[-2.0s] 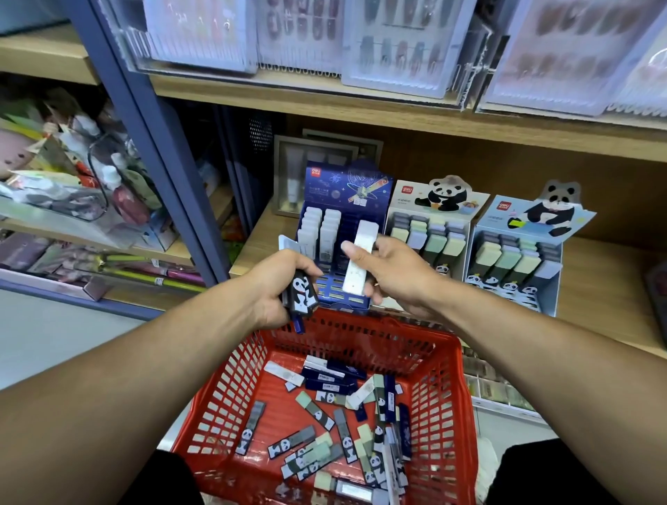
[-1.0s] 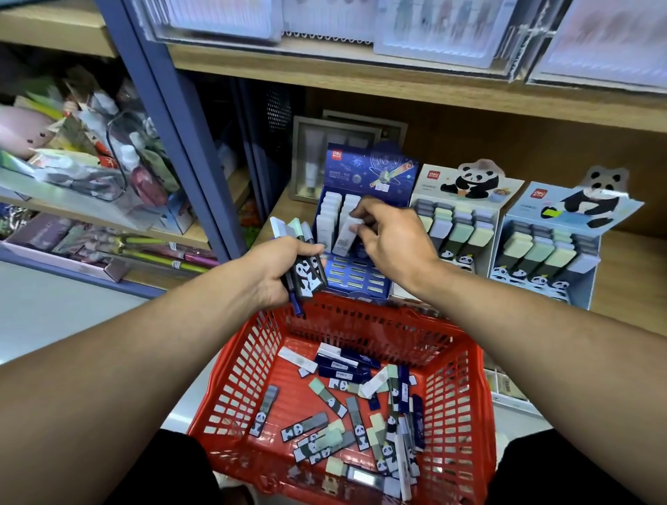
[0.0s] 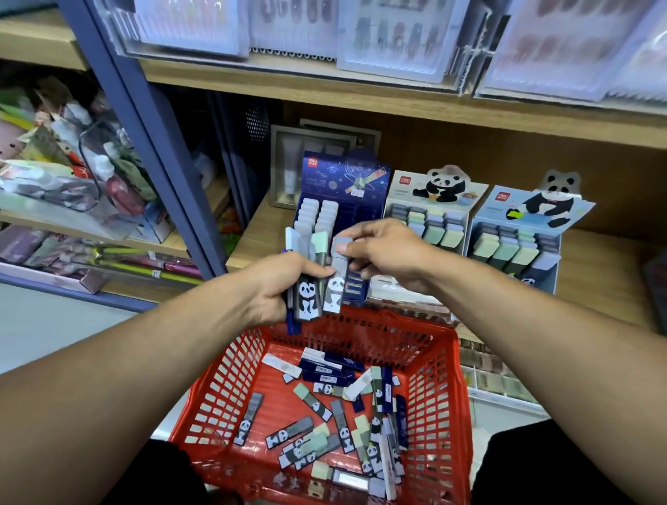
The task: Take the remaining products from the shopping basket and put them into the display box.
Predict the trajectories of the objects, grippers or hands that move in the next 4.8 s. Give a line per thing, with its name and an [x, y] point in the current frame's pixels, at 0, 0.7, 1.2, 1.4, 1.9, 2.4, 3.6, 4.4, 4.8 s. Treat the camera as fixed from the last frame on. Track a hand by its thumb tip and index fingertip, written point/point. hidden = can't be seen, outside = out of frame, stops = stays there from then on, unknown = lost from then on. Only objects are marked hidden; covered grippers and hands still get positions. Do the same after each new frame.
bunch of panda lead cases: [305, 281] [347, 285] [348, 284] [348, 284] [344, 283] [350, 292] [351, 280] [352, 281] [356, 286]
gray panda lead case: [337, 274] [410, 238] [404, 237] [400, 239] [397, 240] [403, 238] stops
green panda lead case: [320, 255] [362, 258] [365, 256] [369, 256] [366, 256] [409, 251] [425, 242] [413, 242] [426, 241]
gray panda lead case: hidden hidden hidden hidden hidden hidden hidden [360, 275] [371, 288]
navy pencil lead case: [292, 310] [333, 303] [332, 302] [330, 300] [325, 299] [333, 305] [334, 299] [328, 293] [338, 295]
left hand: [331, 279]/[341, 276] [361, 274]/[370, 273] [360, 276]/[376, 274] [363, 274]/[376, 275] [360, 269]/[371, 272] [362, 277]/[367, 271] [360, 264]/[368, 265] [376, 259]/[379, 269] [396, 273]/[394, 278]
right hand: [340, 249]/[337, 246] [417, 237]/[411, 229] [416, 233]/[403, 226] [408, 233]/[399, 230] [421, 240]/[414, 230] [415, 228]/[417, 224] [423, 229]/[427, 229] [437, 255]/[418, 209] [380, 253]/[384, 268]

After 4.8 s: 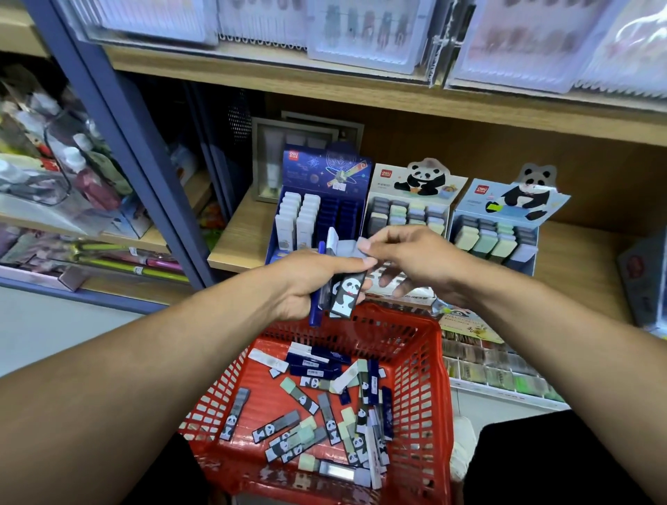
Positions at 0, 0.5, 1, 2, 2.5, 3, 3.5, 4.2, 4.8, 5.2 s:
gray panda lead case: [350, 281] [421, 235] [411, 238] stops
gray panda lead case: hidden [347, 276] [351, 269] [431, 241] [429, 240] [429, 241] hidden hidden hidden hidden
lavender-capped panda lead case: hidden hidden hidden [338, 275] [341, 271] [355, 262] [368, 249] [377, 239] [372, 238] hidden
navy pencil lead case: [317, 288] [322, 289] [322, 285] [331, 293] [327, 289] [329, 283] [327, 300] [319, 282] [324, 268] [330, 284]
left hand: [374, 266]/[373, 270] [350, 267]/[369, 274] [350, 262]/[368, 268] [348, 275]/[356, 270] [347, 267]/[359, 264] [363, 257]/[375, 259] [367, 241]/[390, 264] [321, 262]/[325, 255] [325, 235]/[346, 255] [356, 282]/[336, 253]
right hand: [359, 246]/[364, 261] [440, 233]/[425, 222] [438, 232]/[413, 224] [437, 231]/[431, 222] [435, 234]/[428, 228] [455, 251]/[440, 244] [388, 242]/[388, 238] [401, 230]/[389, 225] [376, 223]/[374, 226] [337, 252]/[344, 249]

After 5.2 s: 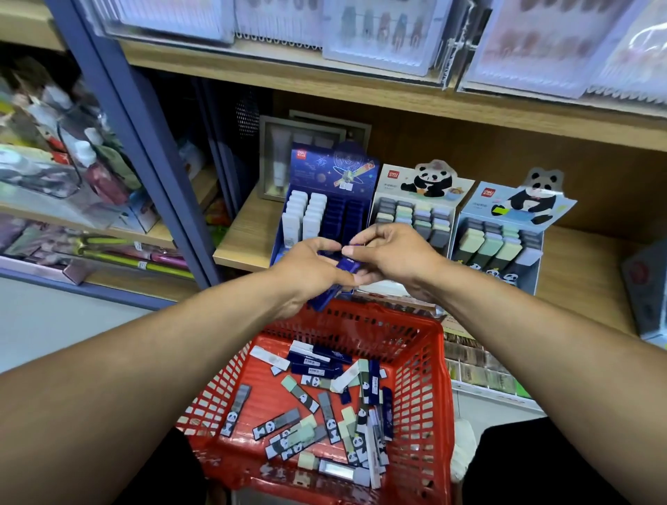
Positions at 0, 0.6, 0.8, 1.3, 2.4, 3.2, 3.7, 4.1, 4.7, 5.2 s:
navy pencil lead case: [333, 283] [336, 239] [330, 242] stops
bunch of green and gray panda lead cases: [302, 433] [302, 433] [302, 433] [302, 433] [302, 433] [310, 424] [312, 424] [316, 423] [317, 420] [319, 394]
white pencil lead case: hidden hidden hidden hidden hidden hidden hidden hidden [329, 426] [335, 385]
left hand: [361, 281]/[342, 252] [329, 332]/[323, 273] [328, 331]/[322, 273] [326, 332]/[322, 275] [292, 424]/[291, 401] [287, 443]/[282, 402] [283, 441]/[282, 410] [288, 429]/[289, 415] [303, 423]/[294, 421] [334, 354]/[334, 380]
right hand: [344, 251]/[350, 249] [339, 235]/[338, 227] [332, 240]/[329, 233] [340, 234]/[320, 211] [371, 441]/[379, 419] [350, 441]/[376, 394] [326, 433]/[356, 411] [336, 442]/[353, 416] [329, 438]/[343, 422] [318, 394]/[313, 378]

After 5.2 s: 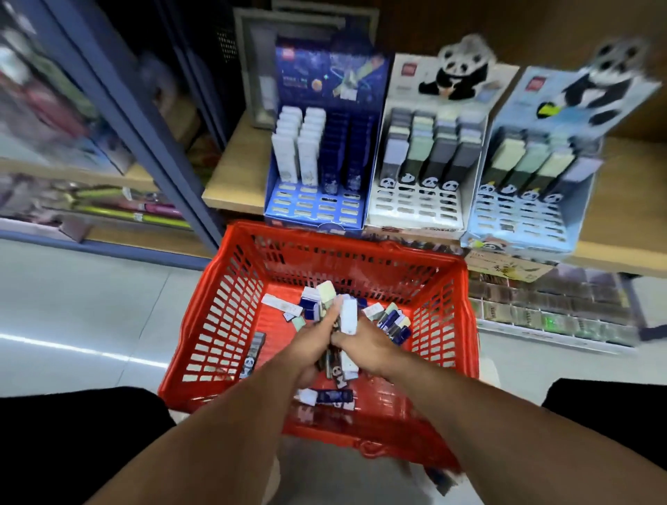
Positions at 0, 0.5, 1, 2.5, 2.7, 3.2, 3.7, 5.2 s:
bunch of green and gray panda lead cases: [331, 338] [346, 297] [325, 224] [377, 297] [354, 273] [333, 231] [332, 239] [371, 215]
lavender-capped panda lead case: hidden hidden hidden [392, 157] [433, 131] [362, 171] [382, 182] [428, 149]
white pencil lead case: [348, 328] [371, 283] [381, 221] [399, 183] [437, 157] [354, 197] [361, 216] [399, 206]
cream-capped panda lead case: [328, 297] [306, 246] [269, 174] hidden [329, 240] [311, 202] [311, 206] [356, 186]
left hand: [346, 297]/[348, 323] [370, 232]/[406, 266] [347, 163]/[363, 179] [403, 255]/[410, 266] [380, 238]/[375, 248] [369, 177]/[370, 194] [360, 200]/[364, 210] [410, 180]/[401, 199]
right hand: [331, 338]/[325, 323] [339, 284]/[334, 273] [348, 206]/[328, 200] [372, 173]/[324, 197] [404, 144]/[373, 138] [360, 164]/[353, 195] [379, 187]/[364, 200] [414, 151]/[421, 158]

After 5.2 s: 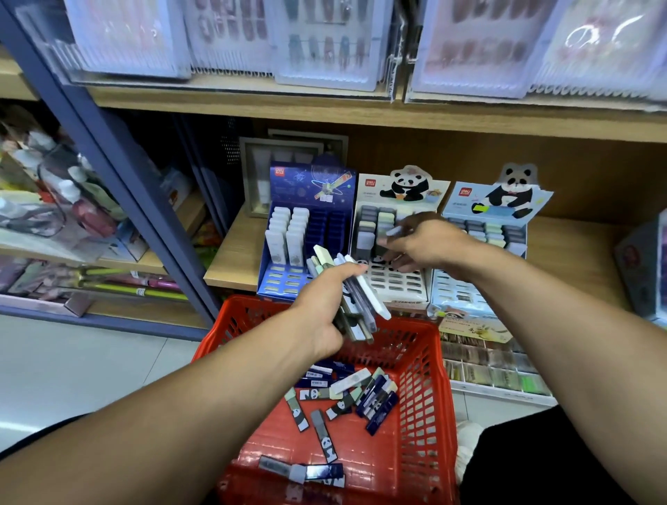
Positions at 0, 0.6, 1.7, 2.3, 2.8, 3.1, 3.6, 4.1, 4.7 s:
bunch of green and gray panda lead cases: [342, 299] [335, 289] [339, 281] [270, 290] [248, 271] [234, 265] [224, 265] [261, 274] [301, 282]
white pencil lead case: [367, 288] [358, 283] [369, 272] [336, 248] [294, 243] [276, 249] stops
lavender-capped panda lead case: hidden hidden hidden hidden hidden hidden hidden [285, 264] [371, 249]
cream-capped panda lead case: [331, 273] [324, 263] [334, 259] [258, 273] [244, 255] [228, 253] [218, 256] [261, 261] [297, 270]
left hand: [373, 269]/[368, 282] [362, 262]/[359, 273] [367, 252]/[375, 265] [289, 272]/[290, 273] [274, 256]/[281, 260] [252, 245]/[262, 252] [239, 247]/[254, 250] [292, 257]/[297, 263] [324, 270]/[325, 274]
right hand: [377, 243]/[384, 247] [393, 231]/[390, 227] [361, 239]/[357, 247] [341, 227]/[346, 221] [298, 226]/[297, 220] [280, 234]/[280, 231] [279, 239]/[269, 234] [283, 238]/[280, 242] [374, 226]/[371, 216]

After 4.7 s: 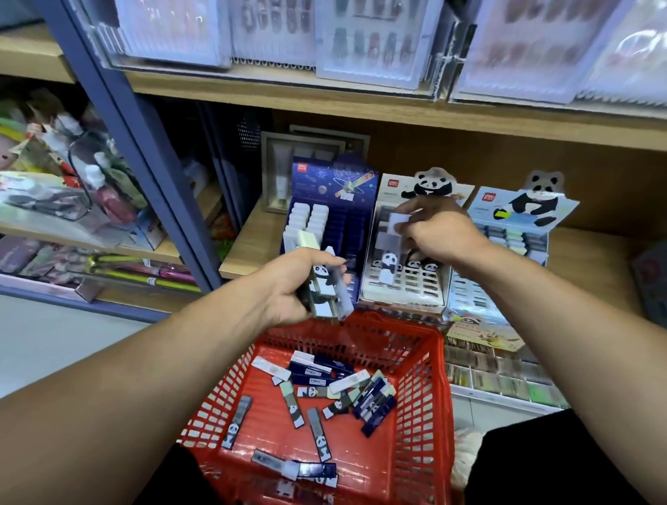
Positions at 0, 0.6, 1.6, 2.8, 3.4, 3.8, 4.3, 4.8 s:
bunch of green and gray panda lead cases: [321, 279] [350, 283] [353, 289] [360, 280] [365, 282] [375, 293] [380, 300] [394, 321]
lavender-capped panda lead case: [392, 250] [422, 254] hidden [423, 256] stops
lavender-capped panda lead case: [341, 286] [374, 287] [394, 274] [442, 257] [440, 252] [443, 252] [446, 256] [448, 261]
cream-capped panda lead case: [318, 267] [349, 268] [356, 274] [371, 266] [380, 269] [390, 278] [402, 286] [497, 261]
left hand: [344, 268]/[345, 272] [371, 275]/[377, 273] [383, 283]/[385, 280] [378, 261]/[385, 266] [388, 262]/[394, 269] [399, 272]/[405, 275] [416, 281]/[422, 292] [425, 308]/[426, 313]
right hand: [396, 227]/[394, 217] [434, 244]/[425, 241] [404, 252]/[402, 261] [444, 240]/[440, 233] [474, 267]/[446, 248] [467, 296]/[455, 230] [426, 246]/[423, 249] [499, 254]/[503, 250]

